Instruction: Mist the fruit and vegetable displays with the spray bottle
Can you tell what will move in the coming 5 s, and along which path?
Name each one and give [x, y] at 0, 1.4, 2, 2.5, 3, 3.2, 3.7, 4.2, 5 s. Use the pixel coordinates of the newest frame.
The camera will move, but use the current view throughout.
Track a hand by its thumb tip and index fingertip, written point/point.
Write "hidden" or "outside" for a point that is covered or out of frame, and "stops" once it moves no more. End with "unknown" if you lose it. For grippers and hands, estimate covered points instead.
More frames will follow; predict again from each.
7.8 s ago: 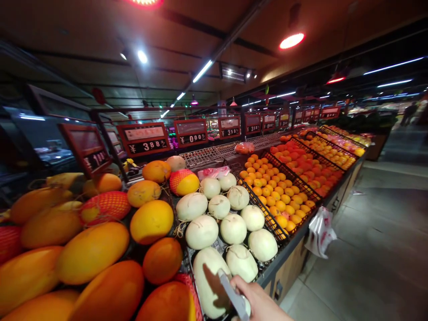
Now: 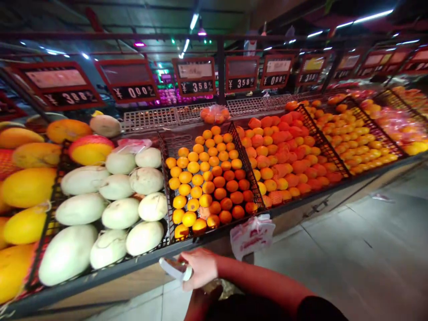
clear spray bottle with white trigger head: [206, 281] [201, 244] [243, 229] [214, 223] [206, 215] [230, 210] [234, 217] [192, 218] [242, 223]
right hand: [183, 292]/[178, 269] [182, 235]/[182, 223] [235, 203]/[238, 201] [198, 209]/[199, 201] [193, 199]/[196, 194] [220, 189]/[224, 187] [220, 201]/[221, 194] [169, 210]/[174, 201] [231, 199]/[234, 196]

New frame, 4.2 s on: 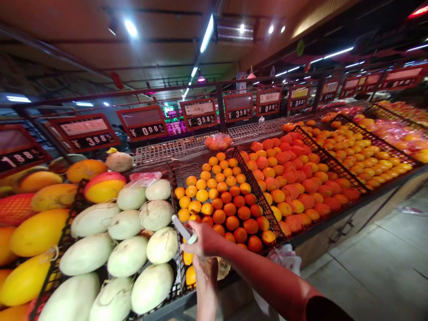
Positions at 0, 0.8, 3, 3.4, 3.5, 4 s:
clear spray bottle with white trigger head: [207, 257] [265, 260] [242, 289] [285, 288] [301, 287] [391, 286]
left hand: [212, 255]/[199, 244] [274, 270]/[262, 248] unknown
right hand: [183, 249]/[188, 238] [247, 230]/[250, 226] [223, 298]/[222, 277] [262, 286]/[259, 267] [279, 283]/[275, 267] [355, 262]/[350, 251]

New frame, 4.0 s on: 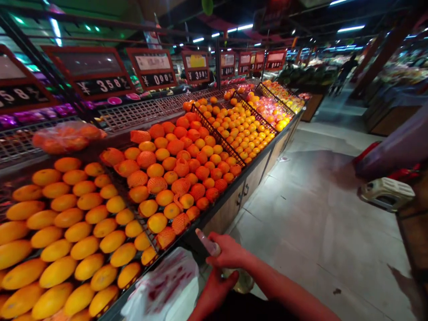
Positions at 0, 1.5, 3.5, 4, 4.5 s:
clear spray bottle with white trigger head: [231, 269] [220, 204] [225, 166] [187, 183] [203, 166]
left hand: [240, 265]/[232, 250] [225, 200]/[220, 200] [227, 198]/[228, 196] unknown
right hand: [208, 262]/[209, 249] [202, 204]/[202, 198] [211, 157]/[214, 155] [165, 187]/[165, 179] [185, 157]/[185, 153]

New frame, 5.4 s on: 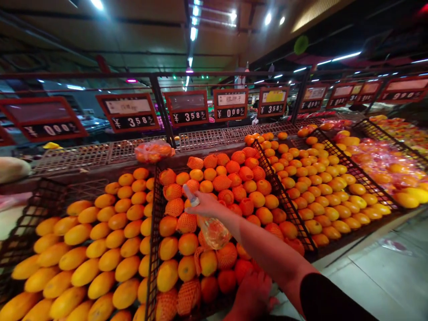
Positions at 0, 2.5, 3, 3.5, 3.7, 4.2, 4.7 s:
clear spray bottle with white trigger head: hidden [298, 306] [307, 320] outside outside outside [405, 282]

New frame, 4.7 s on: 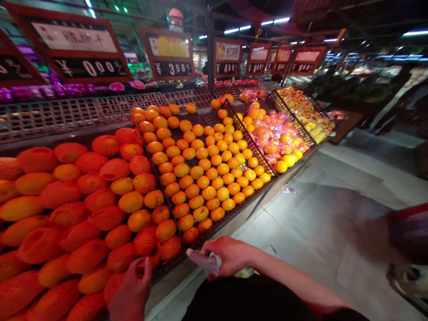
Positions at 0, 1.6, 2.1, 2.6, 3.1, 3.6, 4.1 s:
clear spray bottle with white trigger head: [231, 269] [278, 222] [255, 209] [226, 212] [244, 202] [239, 200] [215, 205]
left hand: [148, 259]/[142, 262] [269, 209]/[269, 207] [237, 206]/[255, 212] [219, 211]/[233, 208] [233, 210]/[243, 209] [228, 209]/[240, 208] [213, 213]/[222, 207]
right hand: [211, 284]/[205, 264] [265, 200]/[268, 199] [246, 185]/[243, 173] [202, 210]/[194, 197] [238, 177]/[240, 177] [228, 179]/[229, 170] [193, 203]/[189, 195]

